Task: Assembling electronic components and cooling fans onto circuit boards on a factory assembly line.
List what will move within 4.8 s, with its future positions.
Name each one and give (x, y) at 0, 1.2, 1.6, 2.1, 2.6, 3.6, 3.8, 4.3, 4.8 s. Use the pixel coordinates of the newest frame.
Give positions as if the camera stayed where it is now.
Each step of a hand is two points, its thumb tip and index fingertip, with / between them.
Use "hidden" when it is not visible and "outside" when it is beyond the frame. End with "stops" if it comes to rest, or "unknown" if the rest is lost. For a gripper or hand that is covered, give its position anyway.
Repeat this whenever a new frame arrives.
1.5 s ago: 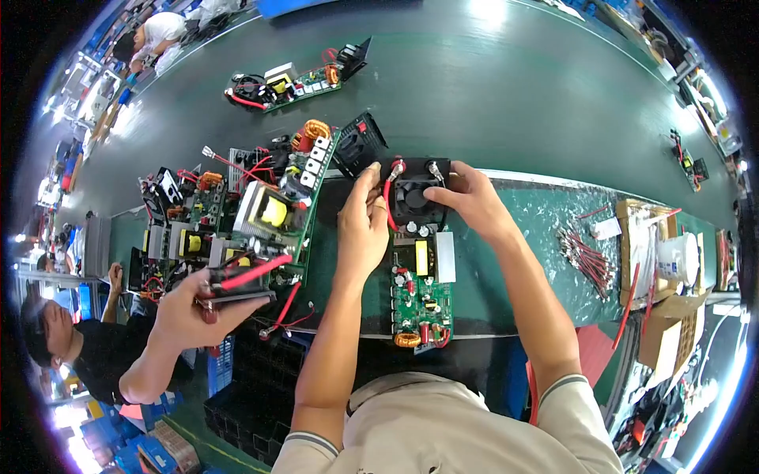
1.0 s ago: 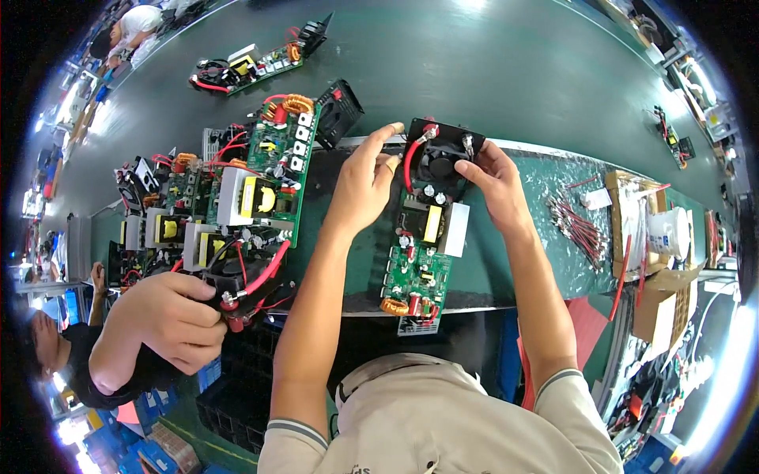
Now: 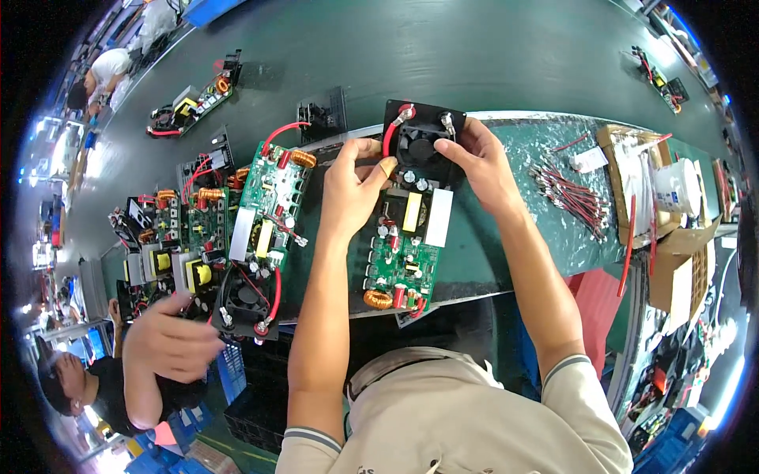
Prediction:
left hand: (391, 159)/(382, 148) (397, 171)/(382, 153) (402, 170)/(388, 149) (380, 171)/(370, 156) (423, 184)/(418, 171) (425, 172)/(409, 161) (420, 172)/(405, 161) (374, 108)/(397, 88) (384, 157)/(402, 95)
right hand: (439, 141)/(438, 122) (446, 168)/(461, 143) (420, 184)/(430, 172) (450, 150)/(453, 144) (442, 166)/(438, 157) (438, 171)/(427, 173) (438, 167)/(431, 173) (446, 170)/(441, 169) (448, 172)/(441, 171)

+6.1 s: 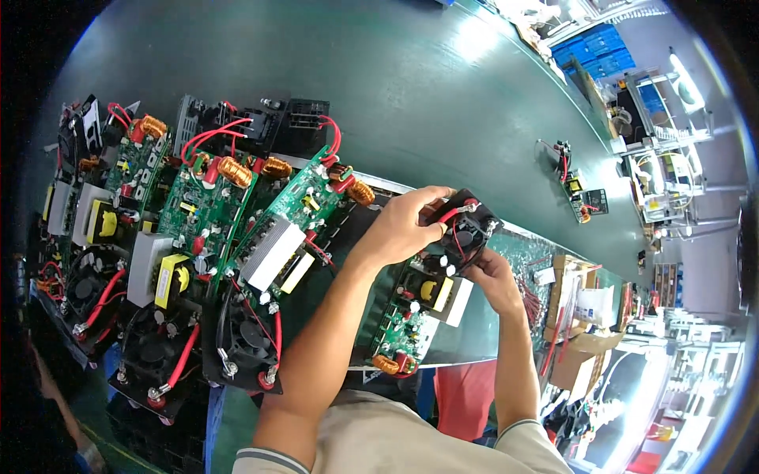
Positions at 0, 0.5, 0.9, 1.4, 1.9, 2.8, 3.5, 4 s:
green circuit board with black fan panel and wired end plate: (428, 294) (436, 292) (437, 291) (433, 289) (433, 283) (421, 286) (419, 284) (420, 278)
left hand: (442, 227)/(451, 194) (455, 220)/(455, 196) (462, 213)/(461, 197) (416, 258)/(417, 232) (441, 231)/(436, 195) (448, 222)/(448, 190) (446, 222)/(450, 191) (451, 224)/(440, 178)
right hand: (466, 269)/(459, 254) (468, 267)/(461, 254) (472, 265)/(465, 253) (468, 255)/(458, 242) (471, 253)/(464, 247) (458, 260)/(457, 257) (453, 260)/(452, 255) (456, 253)/(455, 252)

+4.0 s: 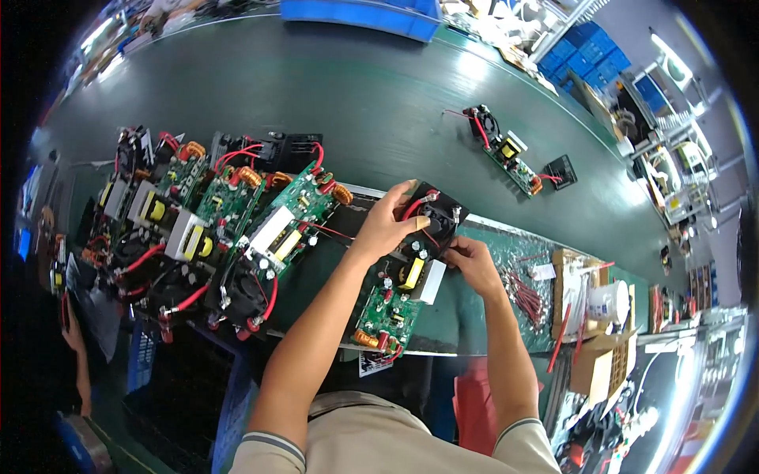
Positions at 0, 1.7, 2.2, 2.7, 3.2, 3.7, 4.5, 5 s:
left hand: (427, 220)/(416, 185) (408, 255)/(427, 229) (416, 241)/(440, 218) (413, 245)/(437, 220) (410, 241)/(430, 221) (420, 258)/(457, 211) (414, 277)/(439, 248) (417, 270)/(442, 245)
right hand: (443, 252)/(443, 252) (431, 251)/(425, 244) (428, 255)/(423, 248) (423, 256)/(420, 248) (419, 254)/(417, 246) (422, 254)/(418, 246) (424, 254)/(418, 251) (427, 253)/(420, 245)

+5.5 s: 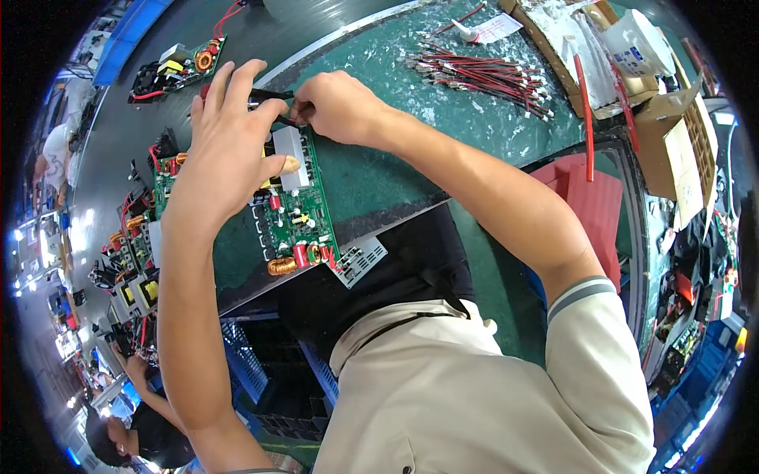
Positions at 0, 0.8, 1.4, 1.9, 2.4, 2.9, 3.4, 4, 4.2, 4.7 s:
green circuit board with black fan panel and wired end plate: (285, 184) (282, 181) (289, 185) (290, 191) (270, 198) (269, 165) stops
green circuit board with fan and yellow transformer: (176, 70) (176, 70) (176, 70) (176, 70) (176, 70) (134, 141) (127, 128) (97, 165) stops
white glue tube: (492, 28) (492, 28) (492, 28) (492, 28) (492, 28) (492, 28) (492, 28) (501, 26) (428, 41) (378, 131)
left hand: (274, 159)/(275, 107) (266, 150)/(271, 96) (281, 160)/(277, 113) (280, 167)/(280, 119) (297, 138)/(296, 93) (139, 136)/(136, 119) (132, 101)/(135, 76) (282, 233)/(273, 186) (316, 192)/(258, 136) (314, 161)/(261, 124)
right hand: (311, 113)/(299, 115) (308, 106)/(295, 108) (308, 116)/(303, 116) (305, 119)/(302, 114) (318, 123)/(324, 110) (372, 147)/(366, 131) (351, 139)/(352, 118) (509, 25)/(537, 25) (443, 42)/(438, 38) (336, 141)/(328, 130)

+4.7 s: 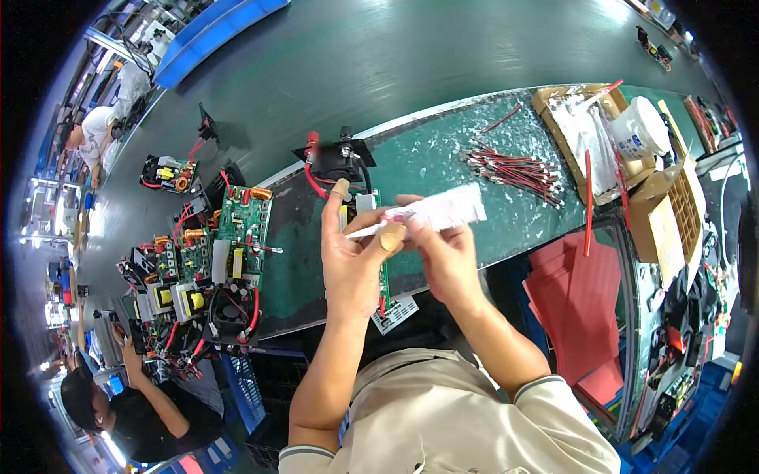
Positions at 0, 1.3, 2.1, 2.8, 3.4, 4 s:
white glue tube: (436, 211) (421, 226) (416, 233) (414, 233) (409, 230) (417, 226)
left hand: (397, 228)/(345, 186) (356, 225)/(344, 150) (357, 229)/(350, 153) (353, 230)/(350, 153) (360, 226)/(344, 152) unknown
right hand: (409, 215)/(400, 204) (406, 211)/(404, 193) (407, 218)/(402, 197) (406, 219)/(401, 197) (403, 217)/(398, 195) (408, 215)/(408, 189)

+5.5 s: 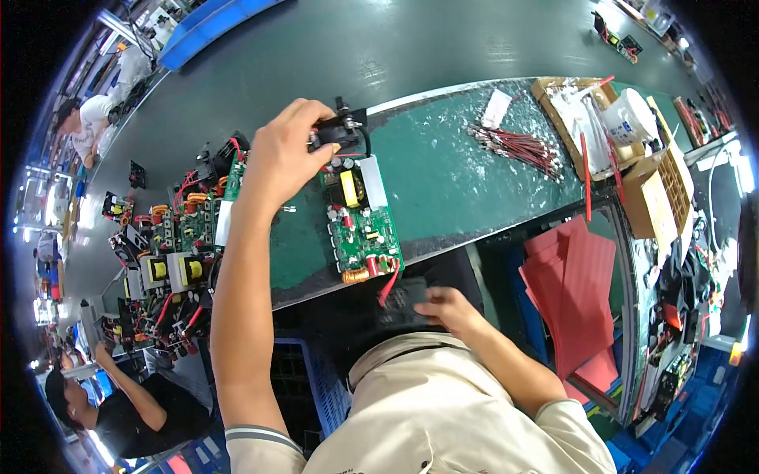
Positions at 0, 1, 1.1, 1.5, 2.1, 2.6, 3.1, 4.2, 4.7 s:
thin red and black lead wire: hidden hidden hidden hidden (550, 115) (440, 180) (417, 197) (391, 169) (382, 169)
left hand: (331, 148)/(327, 117) (323, 257)/(304, 242) (363, 258)/(349, 238) (396, 261)/(390, 245) (429, 229)/(423, 204) (414, 219)/(410, 200) (379, 236)/(363, 212) (393, 241)/(370, 197) (390, 237)/(368, 196)
right hand: (416, 306)/(421, 308) (514, 148)/(512, 137) (517, 149)/(518, 142) (527, 134)/(530, 134) (578, 100)/(577, 99) (472, 155)/(472, 153) (405, 209)/(398, 203) (384, 188)/(381, 182) (383, 186)/(378, 179)

